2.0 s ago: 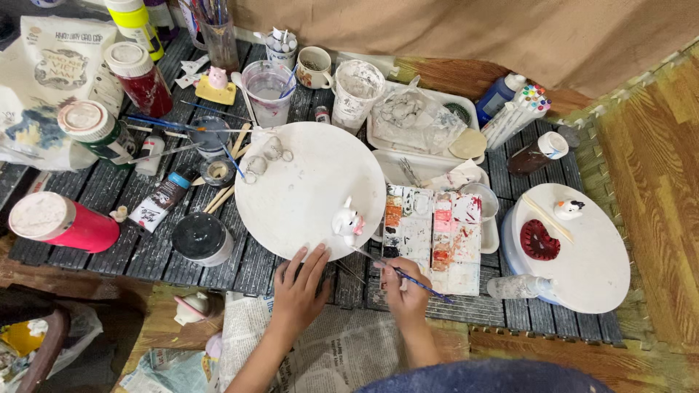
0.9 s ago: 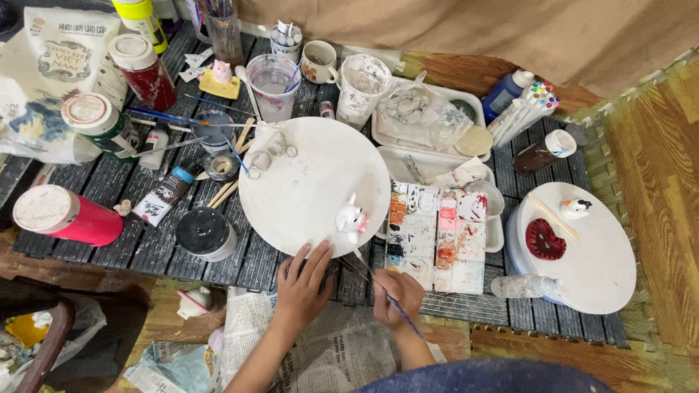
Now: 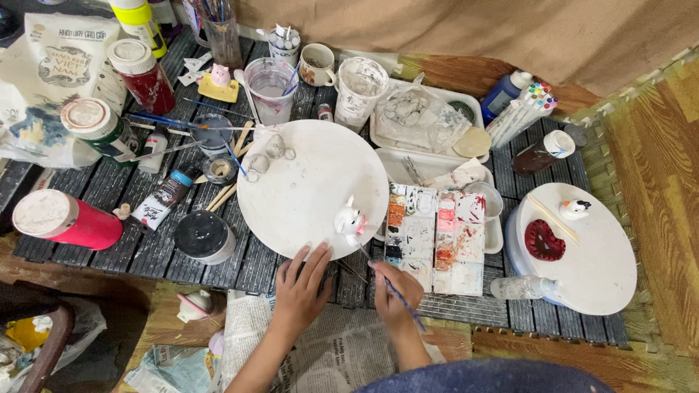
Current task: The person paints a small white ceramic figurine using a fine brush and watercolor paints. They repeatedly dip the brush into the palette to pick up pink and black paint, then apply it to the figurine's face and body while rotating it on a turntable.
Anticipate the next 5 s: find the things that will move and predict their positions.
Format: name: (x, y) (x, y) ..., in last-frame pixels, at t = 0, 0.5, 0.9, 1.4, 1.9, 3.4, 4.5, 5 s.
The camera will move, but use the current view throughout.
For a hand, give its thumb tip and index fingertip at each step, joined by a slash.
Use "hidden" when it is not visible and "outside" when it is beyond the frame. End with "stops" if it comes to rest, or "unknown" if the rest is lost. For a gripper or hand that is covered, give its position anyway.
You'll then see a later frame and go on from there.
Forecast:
blue fine paintbrush: (390, 285) (387, 293) (397, 273) (418, 263) (412, 265) (387, 282) (407, 280) (414, 260)
right hand: (379, 269)/(378, 264) (374, 275)/(374, 270) (387, 267)/(382, 266) (409, 258)/(401, 254) (398, 258)/(392, 256) (373, 265)/(373, 260) (400, 267)/(392, 263) (405, 248)/(395, 248)

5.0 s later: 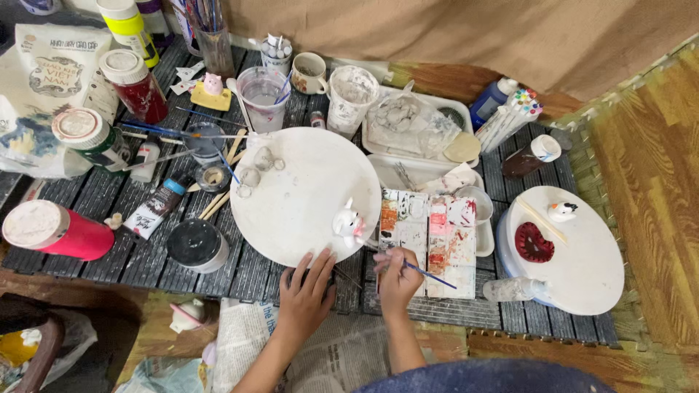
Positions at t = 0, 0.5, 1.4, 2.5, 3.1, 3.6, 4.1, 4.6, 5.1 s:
blue fine paintbrush: (406, 264) (414, 266) (411, 266) (395, 263) (388, 274) (383, 297) (391, 286) (397, 281) (396, 268)
right hand: (397, 252)/(387, 252) (411, 255)/(398, 258) (407, 257)/(395, 258) (381, 249)/(376, 251) (374, 259)/(373, 257) (367, 277)/(367, 273) (381, 272)/(377, 266) (389, 268)/(379, 263) (384, 253)/(374, 250)

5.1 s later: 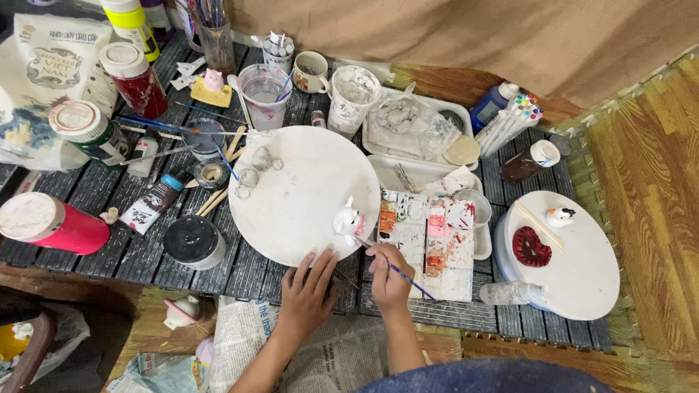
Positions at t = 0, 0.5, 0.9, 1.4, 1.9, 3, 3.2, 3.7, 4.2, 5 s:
blue fine paintbrush: (394, 269) (393, 280) (407, 267) (399, 266) (395, 263) (401, 239) (434, 246) (449, 304) (447, 316) (401, 286)
white cat figurine with pink details: (348, 222) (348, 222) (348, 222) (348, 222) (348, 222) (348, 222) (348, 222) (370, 198) (363, 199) (343, 218)
left hand: (334, 286)/(333, 258) (334, 288)/(332, 259) (344, 305)/(339, 271) (321, 300)/(321, 262) (326, 299)/(325, 260) (335, 294)/(333, 257) (332, 302)/(326, 261) (358, 215)/(351, 185) (361, 215)/(349, 187) (347, 267)/(318, 233)
right hand: (383, 253)/(373, 250) (380, 263)/(370, 258) (396, 261)/(394, 257) (382, 253)/(381, 247) (377, 250)/(377, 246) (380, 227)/(383, 224) (423, 237)/(425, 239) (428, 290)/(429, 292) (428, 302)/(429, 304) (386, 275)/(384, 278)

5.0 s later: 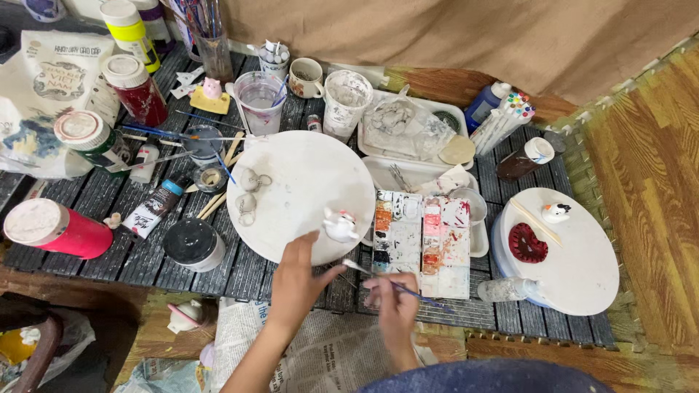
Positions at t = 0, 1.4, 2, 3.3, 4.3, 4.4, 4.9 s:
blue fine paintbrush: (398, 287) (402, 264) (401, 306) (426, 316) stops
large white turntable: (301, 199) (301, 202) (279, 197) stops
small clear spray bottle: (508, 289) (508, 289) (508, 289) (470, 295) (465, 294) (464, 292) (525, 293)
left hand: (343, 269)/(314, 236) (344, 289)/(334, 253) (407, 336)/(398, 336) (421, 333)/(417, 334) (422, 330)/(421, 337) stops
right hand: (382, 277)/(380, 280) (380, 249)/(380, 252) (396, 300)/(395, 277) (454, 302)/(473, 271) (457, 304)/(465, 271) (457, 304)/(465, 271) (515, 287)/(561, 278)

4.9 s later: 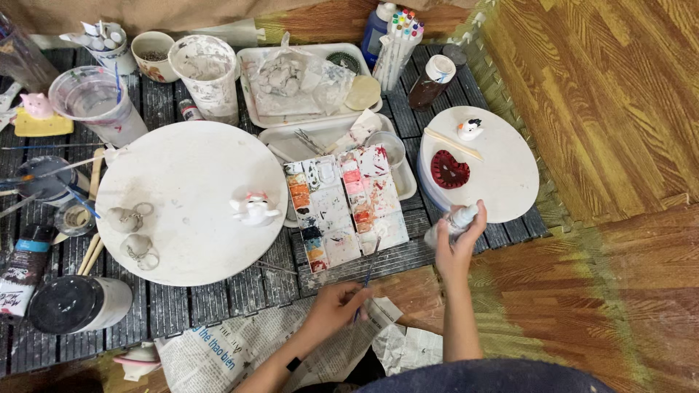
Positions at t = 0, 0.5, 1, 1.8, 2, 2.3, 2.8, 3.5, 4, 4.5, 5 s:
blue fine paintbrush: (368, 279) (376, 275) (413, 264) (426, 268) (428, 267) (426, 264) (427, 261) (431, 257) (426, 263) (426, 267) (431, 249)
left hand: (367, 294)/(371, 300) (378, 283)/(382, 294) (313, 275)/(302, 257) stops
right hand: (441, 223)/(478, 201) (382, 279)/(380, 258) (410, 257)/(400, 253) (424, 262)/(413, 263) (430, 264)/(418, 263) (426, 257)/(414, 259) (427, 257)/(414, 257) (432, 255)/(420, 253) (427, 259)/(416, 258) (426, 263)/(415, 262) (436, 246)/(428, 248)

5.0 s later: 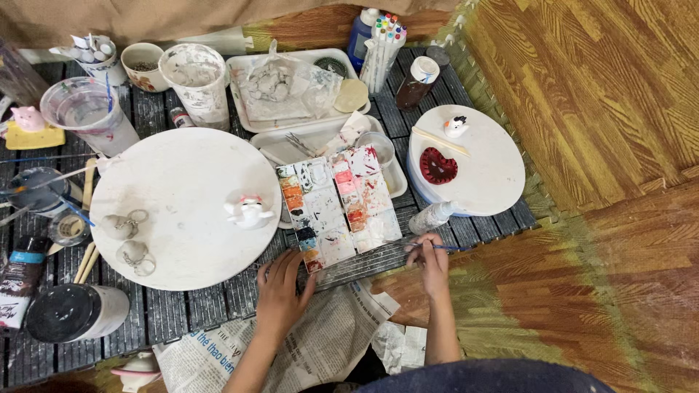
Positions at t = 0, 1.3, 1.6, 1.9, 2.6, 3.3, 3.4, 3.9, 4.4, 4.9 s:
blue fine paintbrush: (424, 245) (431, 243) (431, 243) (430, 241) (431, 241) (424, 241) (423, 246) (412, 263) (423, 254) (426, 243)
right hand: (428, 241)/(421, 244) (437, 237)/(428, 241) (433, 238)/(425, 240) (433, 235)/(426, 239) (434, 235)/(426, 238) (425, 236)/(416, 236) (422, 240)/(414, 239) (407, 250)/(402, 248) (423, 246)/(413, 246) (427, 239)/(416, 242)

